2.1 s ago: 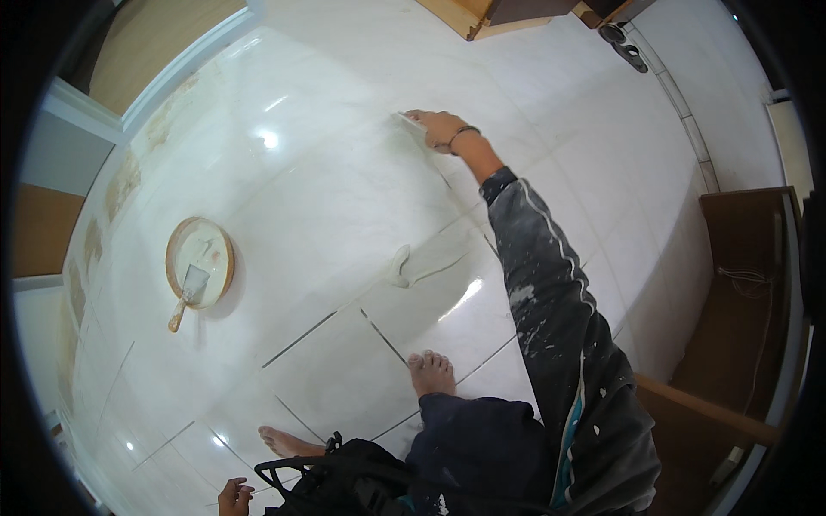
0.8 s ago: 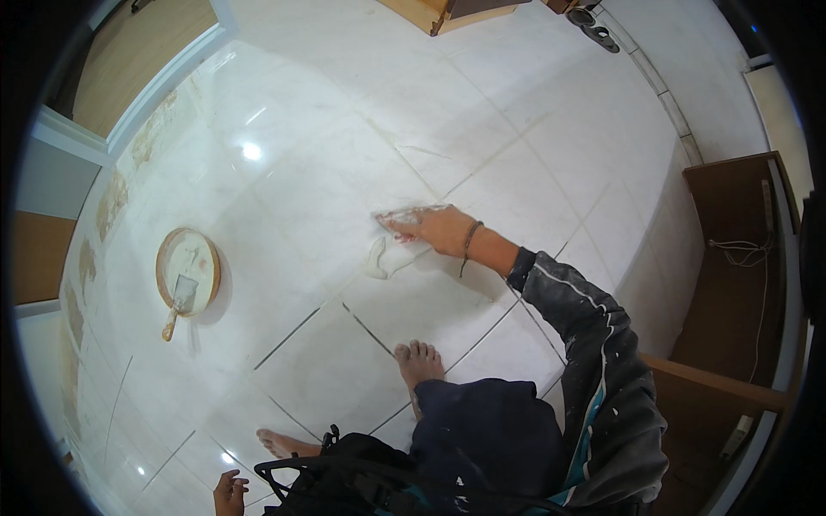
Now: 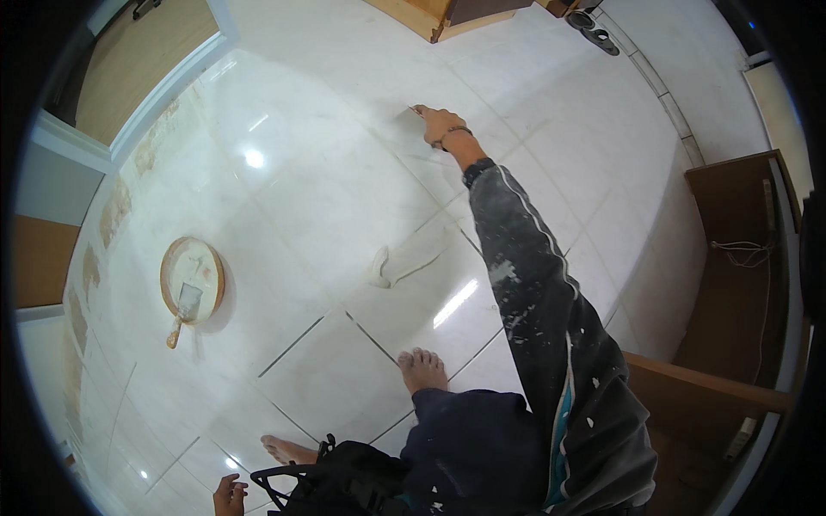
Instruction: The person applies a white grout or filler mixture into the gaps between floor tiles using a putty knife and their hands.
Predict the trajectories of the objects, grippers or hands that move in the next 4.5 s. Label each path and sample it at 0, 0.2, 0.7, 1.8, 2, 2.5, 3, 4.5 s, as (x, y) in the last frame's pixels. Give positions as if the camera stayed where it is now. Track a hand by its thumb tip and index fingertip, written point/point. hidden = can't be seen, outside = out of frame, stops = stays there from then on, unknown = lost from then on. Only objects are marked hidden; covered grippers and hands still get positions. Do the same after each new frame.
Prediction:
red and white grout float: (417, 119) (367, 133) (425, 164) (429, 215) (463, 211) (416, 233) (425, 227) (408, 353)
left hand: (236, 488)/(240, 481) (254, 494)/(255, 489) (239, 479)/(242, 470) (217, 456)/(219, 447) (221, 462)/(223, 453) (219, 453)/(218, 443) (211, 397)/(214, 385) (295, 343)/(282, 326)
right hand: (431, 134)/(413, 110) (382, 150)/(361, 129) (445, 179)/(408, 173) (427, 231)/(419, 208) (471, 225)/(456, 199) (413, 247)/(397, 224) (447, 250)/(425, 219) (415, 371)/(386, 357)

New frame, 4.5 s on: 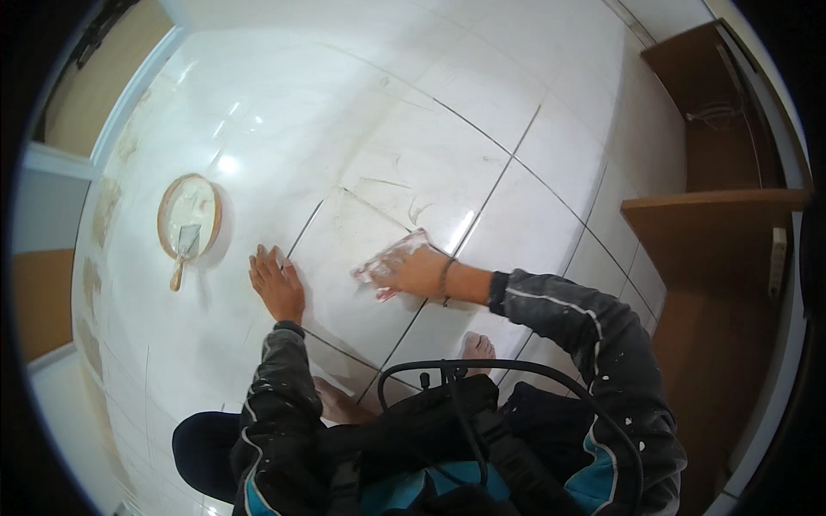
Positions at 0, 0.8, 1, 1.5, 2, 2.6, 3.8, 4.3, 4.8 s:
red and white grout float: (388, 263) (401, 53) (378, 62) (451, 110) (506, 139) (521, 174) (510, 137) (540, 136) (553, 135)
left hand: (286, 263)/(272, 248) (296, 280)/(280, 268) (298, 283)/(283, 270) (290, 278)/(275, 265) (293, 276)/(278, 262) (293, 273)/(277, 263) (285, 275)/(267, 267) stops
right hand: (396, 281)/(368, 268) (417, 62)/(397, 46) (399, 71)/(373, 59) (470, 121)/(446, 115) (516, 154)/(507, 136) (527, 190)/(511, 175) (528, 153)/(511, 137) (550, 152)/(542, 143) (558, 148)/(550, 129)

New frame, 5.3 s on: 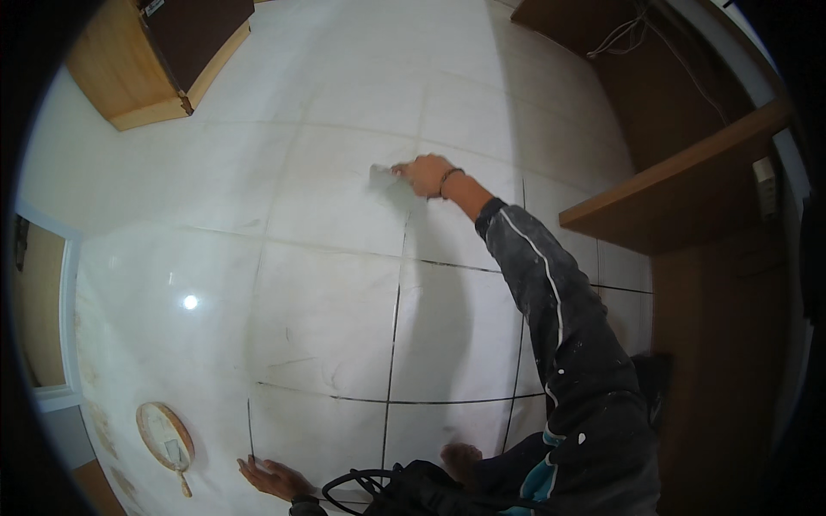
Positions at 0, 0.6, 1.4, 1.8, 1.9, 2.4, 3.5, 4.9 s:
red and white grout float: (398, 173) (414, 186) (404, 197) (422, 309) (421, 324) (425, 237) (408, 369) (414, 422)
right hand: (418, 183)/(397, 173) (430, 196)/(406, 188) (426, 203)/(402, 194) (432, 320)/(415, 319) (435, 336)/(418, 337) (444, 254)/(421, 246) (419, 383)/(400, 374) (431, 433)/(403, 427)

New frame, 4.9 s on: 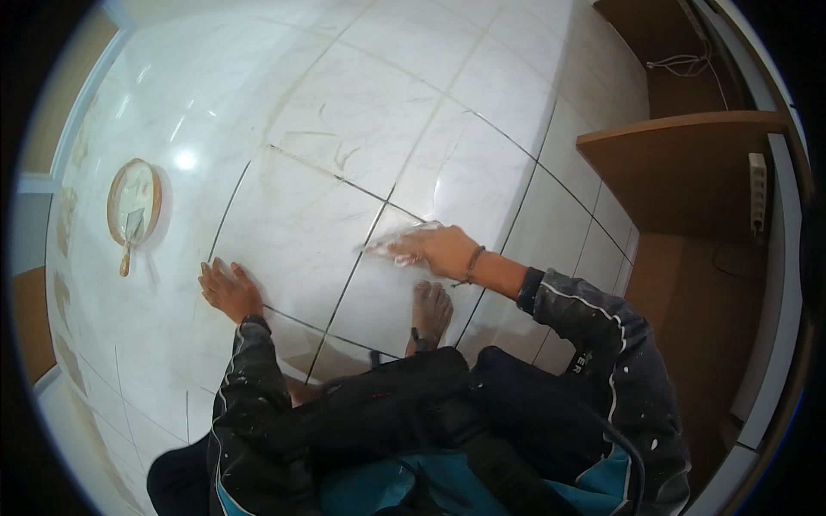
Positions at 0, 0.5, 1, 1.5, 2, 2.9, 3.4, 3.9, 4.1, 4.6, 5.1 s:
red and white grout float: (403, 244) (424, 262) (401, 170) (366, 292) (395, 250) (362, 291) (379, 225) (348, 337) (359, 324) (344, 294) (380, 257)
right hand: (414, 264)/(390, 246) (434, 282)/(405, 276) (413, 180)/(398, 167) (375, 320)/(348, 308) (410, 271)/(377, 262) (375, 328)/(342, 314) (382, 246)/(356, 223) (350, 374)/(325, 361) (363, 358)/(342, 351) (344, 322)/(316, 299) (409, 271)/(371, 262)

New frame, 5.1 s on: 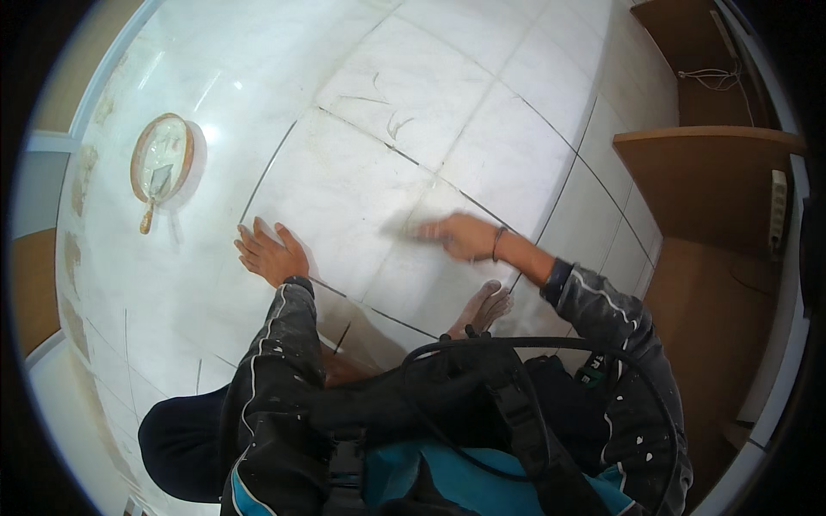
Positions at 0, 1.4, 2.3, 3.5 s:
red and white grout float: (419, 228) (414, 148) (343, 160) (393, 139)
right hand: (448, 244)/(410, 233) (433, 151)/(418, 156) (361, 160)/(336, 151) (403, 162)/(388, 135)

